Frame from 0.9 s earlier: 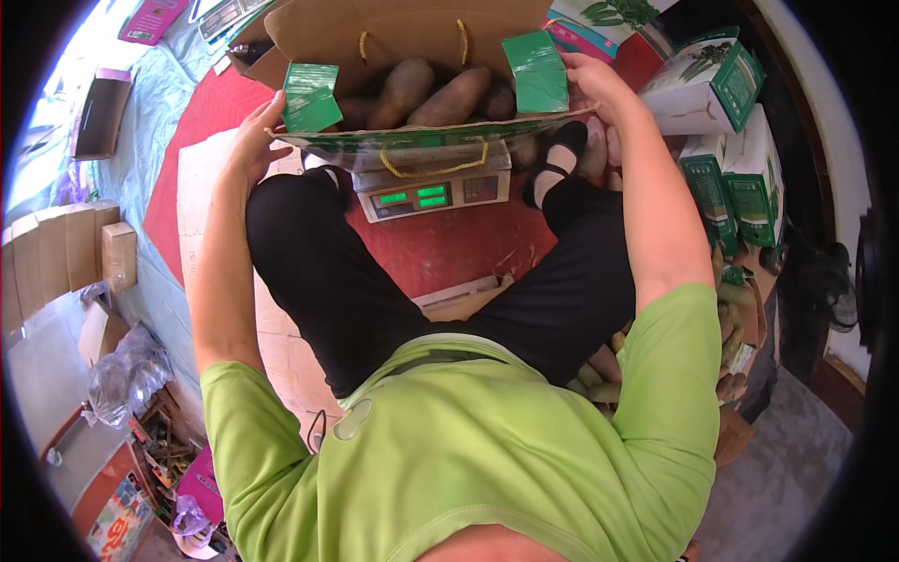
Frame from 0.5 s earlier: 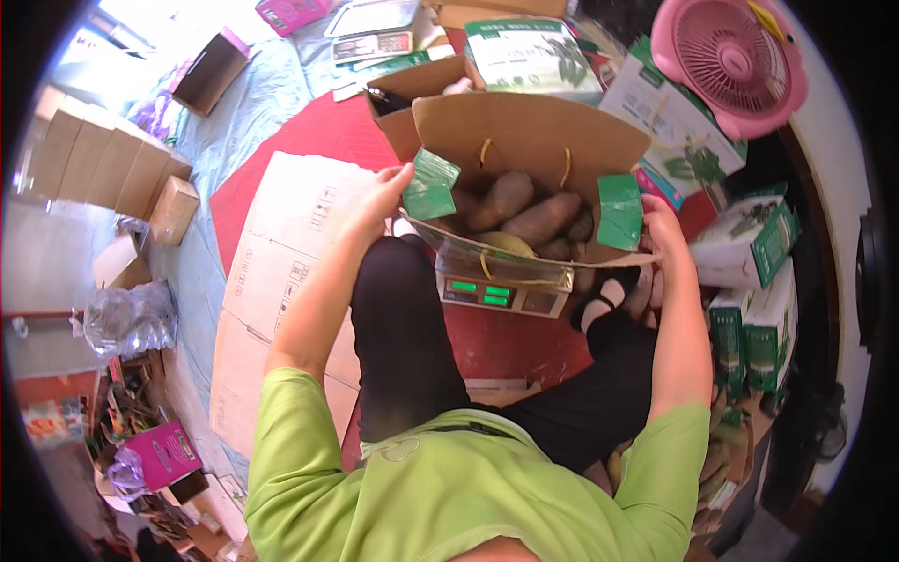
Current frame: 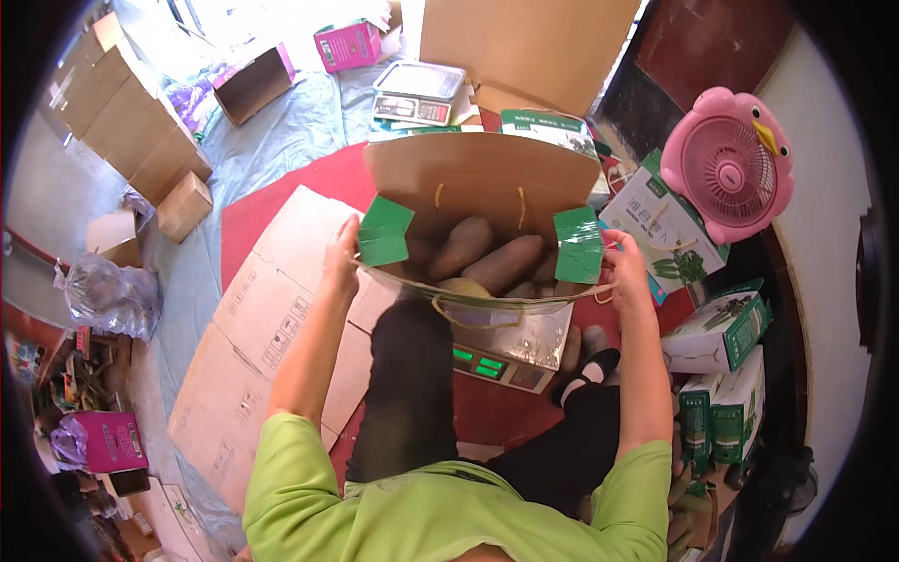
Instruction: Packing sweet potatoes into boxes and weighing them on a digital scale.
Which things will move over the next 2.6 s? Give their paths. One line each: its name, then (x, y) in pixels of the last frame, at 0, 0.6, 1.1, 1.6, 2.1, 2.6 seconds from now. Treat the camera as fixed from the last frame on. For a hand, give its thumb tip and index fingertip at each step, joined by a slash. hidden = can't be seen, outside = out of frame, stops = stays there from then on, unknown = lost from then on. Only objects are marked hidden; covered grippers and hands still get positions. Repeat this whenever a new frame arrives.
open green and white carton of sweet potatoes: (480, 236) (307, 300) (287, 422) (311, 396) stops
left hand: (354, 216)/(364, 218) (206, 326)/(223, 315) (205, 428)/(215, 429) (179, 391)/(184, 383) (344, 271)/(348, 252) (474, 296)/(487, 280)
right hand: (602, 249)/(604, 232) (383, 258)/(391, 243) (344, 385)/(335, 382) (429, 276)/(421, 261) (664, 341)/(665, 331) (682, 375)/(685, 369)

